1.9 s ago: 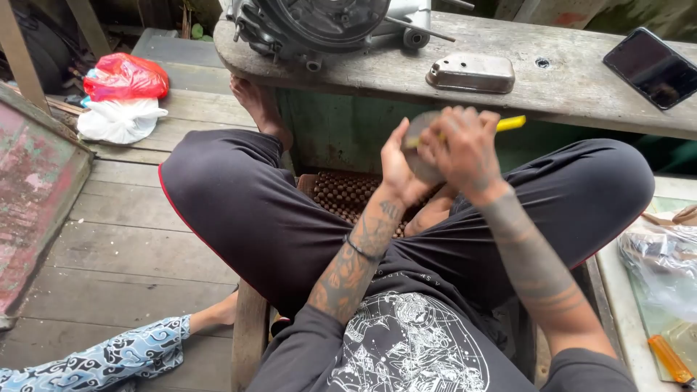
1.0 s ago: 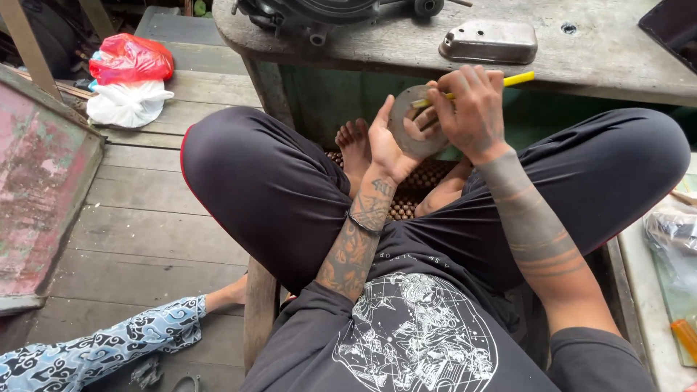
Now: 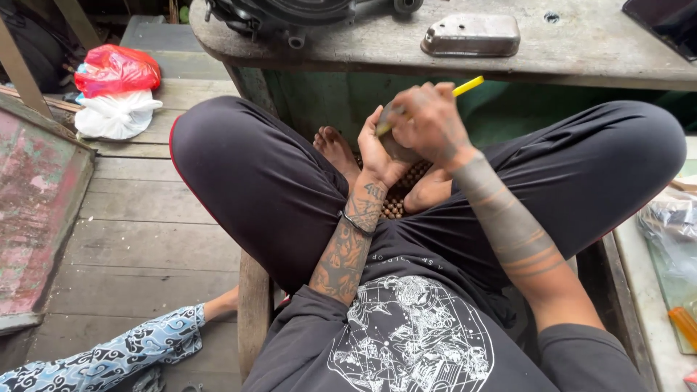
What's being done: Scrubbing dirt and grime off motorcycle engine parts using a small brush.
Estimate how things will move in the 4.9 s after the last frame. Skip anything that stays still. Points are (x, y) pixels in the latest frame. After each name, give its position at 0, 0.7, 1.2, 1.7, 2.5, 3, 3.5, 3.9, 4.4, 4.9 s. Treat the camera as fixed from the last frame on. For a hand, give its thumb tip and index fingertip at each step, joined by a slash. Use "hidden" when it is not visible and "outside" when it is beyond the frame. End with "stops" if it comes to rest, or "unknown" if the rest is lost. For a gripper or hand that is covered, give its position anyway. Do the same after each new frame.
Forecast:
flat metal ring plate: (405, 130) (408, 134) (407, 133) (408, 133) (414, 168) (410, 174) stops
small yellow brush: (431, 105) (450, 92) (451, 93) (438, 104) (434, 139) (425, 148) (424, 150) (446, 128) stops
left hand: (382, 108)/(404, 111) (385, 111)/(414, 102) (382, 109)/(409, 106) (389, 115)/(411, 114) (392, 144)/(415, 147) (388, 156)/(411, 157) (383, 150)/(410, 151) (381, 146)/(410, 144) stops
right hand: (391, 112)/(397, 111) (409, 94)/(423, 101) (407, 94)/(422, 97) (396, 114)/(413, 116) (394, 155)/(416, 150) (390, 163)/(408, 159) (387, 167)/(409, 161) (406, 133)/(428, 134) stops

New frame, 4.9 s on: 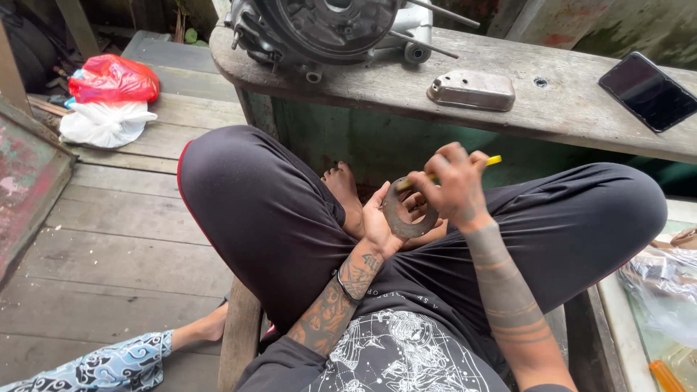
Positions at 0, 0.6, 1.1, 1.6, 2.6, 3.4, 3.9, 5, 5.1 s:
small yellow brush: (450, 172) (445, 176) (451, 173) (452, 171) (452, 172) (451, 172) (448, 179) (448, 181) (430, 199)
left hand: (386, 182)/(416, 181) (385, 183)/(412, 183) (387, 182)/(416, 181) (388, 182)/(415, 182) (389, 184)/(417, 185) (391, 187)/(420, 187) (391, 189)/(421, 195) (391, 185)/(421, 186) (389, 194)/(419, 195)
right hand: (410, 174)/(430, 176) (401, 180)/(423, 181) (408, 174)/(432, 177) (411, 173)/(433, 175) (411, 174)/(433, 175) (411, 171)/(431, 175) (409, 178)/(427, 184) (404, 184)/(429, 186) (391, 211)/(415, 208)

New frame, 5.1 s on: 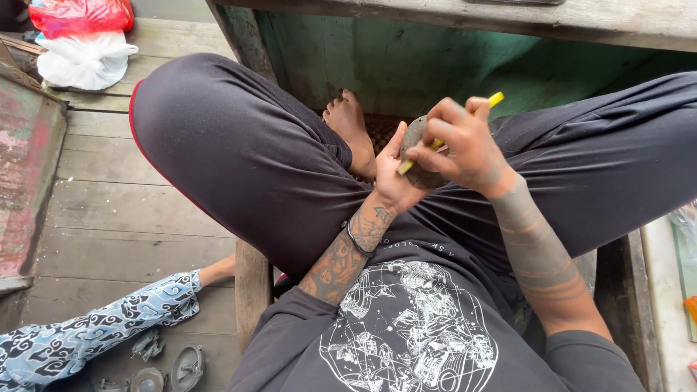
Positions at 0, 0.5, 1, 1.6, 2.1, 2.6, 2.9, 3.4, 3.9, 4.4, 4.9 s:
flat metal ring plate: (428, 152) (431, 155) (432, 153) (427, 148) (421, 144) (410, 141) stops
small yellow brush: (451, 134) (453, 135) (459, 130) (459, 151) (475, 155) (471, 157) (486, 150) (477, 152) (484, 152) (492, 144) (491, 141)
left hand: (401, 130)/(438, 130) (405, 135)/(435, 135) (408, 129)/(443, 136) (402, 126)/(444, 109) (387, 125)/(430, 102) (372, 129)/(410, 98) (374, 128)/(411, 97) (376, 128)/(417, 99) (380, 129)/(424, 104) stops
right hand: (404, 151)/(433, 146) (403, 153)/(432, 147) (407, 147)/(438, 141) (411, 164)/(439, 162) (428, 151)/(451, 163) (424, 159)/(449, 167) (440, 144)/(461, 152) (428, 155)/(451, 159) (435, 153)/(458, 161) (442, 138)/(464, 150) (448, 134)/(468, 142)

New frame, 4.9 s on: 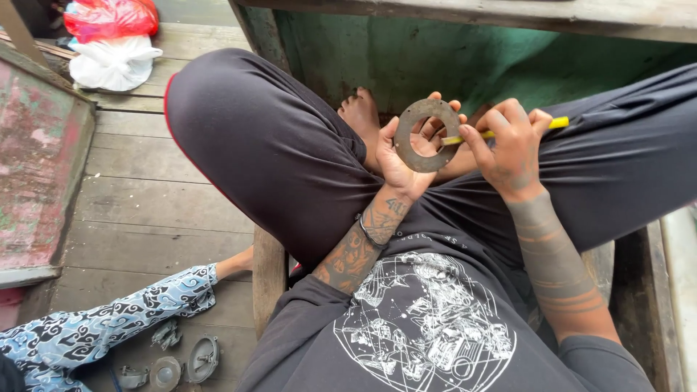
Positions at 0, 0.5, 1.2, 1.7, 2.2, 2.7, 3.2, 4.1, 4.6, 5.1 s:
small yellow brush: (504, 132) (492, 140) (496, 136) (496, 135) (490, 137) (482, 144) (483, 140) (500, 122) (503, 118) (496, 114)
left hand: (394, 119)/(435, 93) (394, 120)/(434, 97) (400, 119)/(440, 98) (396, 119)/(434, 98) (396, 120)/(433, 99) (390, 121)/(426, 95) (386, 119)/(423, 94) (399, 118)/(436, 96) (402, 116)/(442, 98) (414, 116)/(451, 111)
right hand: (460, 125)/(481, 133) (441, 138)/(469, 143) (451, 130)/(469, 143) (459, 127)/(475, 139) (455, 128)/(469, 141) (448, 142)/(461, 154) (447, 136)/(464, 147) (460, 112)/(475, 128) (457, 105)/(480, 120) (447, 110)/(471, 120)

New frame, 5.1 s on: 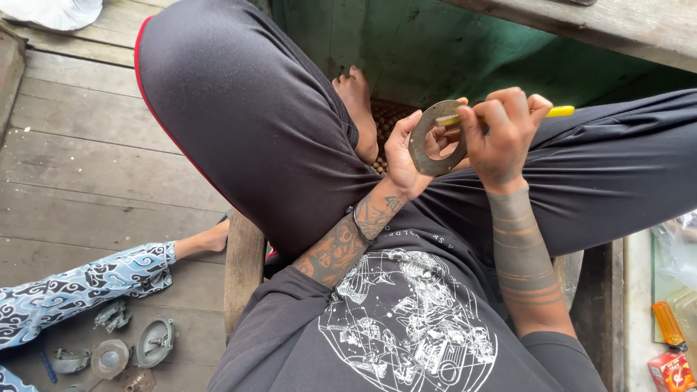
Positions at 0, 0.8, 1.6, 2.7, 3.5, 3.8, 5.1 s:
small yellow brush: (504, 115) (478, 127) (474, 133) (476, 137) (479, 133) (477, 137) (495, 125)
left hand: (421, 106)/(462, 107) (431, 109)/(452, 123) (436, 115)/(453, 129) (440, 115)/(454, 123) (442, 110)/(457, 119) (440, 109)/(457, 119) (442, 110)/(465, 117)
right hand: (455, 105)/(476, 118) (436, 122)/(455, 135) (433, 128)/(453, 142) (435, 133)/(454, 144) (438, 124)/(458, 140) (434, 135)/(452, 145) (465, 107)/(478, 126)

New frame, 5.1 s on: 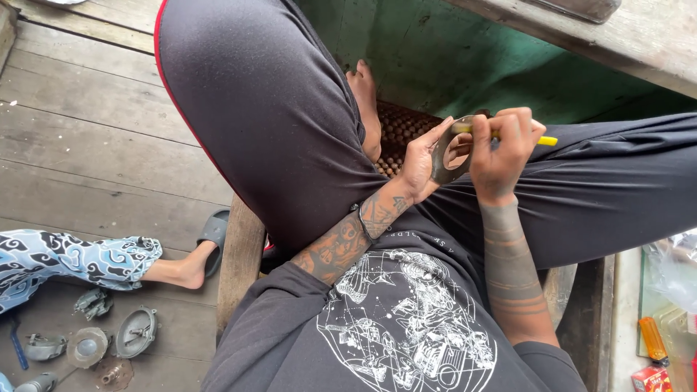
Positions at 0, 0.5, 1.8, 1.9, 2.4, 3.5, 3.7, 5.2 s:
small yellow brush: (504, 134) (502, 133) (492, 146) (505, 136) (490, 145) (485, 145) (501, 134) (491, 142)
right hand: (476, 114)/(487, 134) (480, 113)/(488, 130) (456, 138)/(468, 149) (480, 117)/(488, 137) (453, 139)/(466, 149) (446, 137)/(458, 149) (477, 114)/(481, 132) (447, 145)/(470, 146)

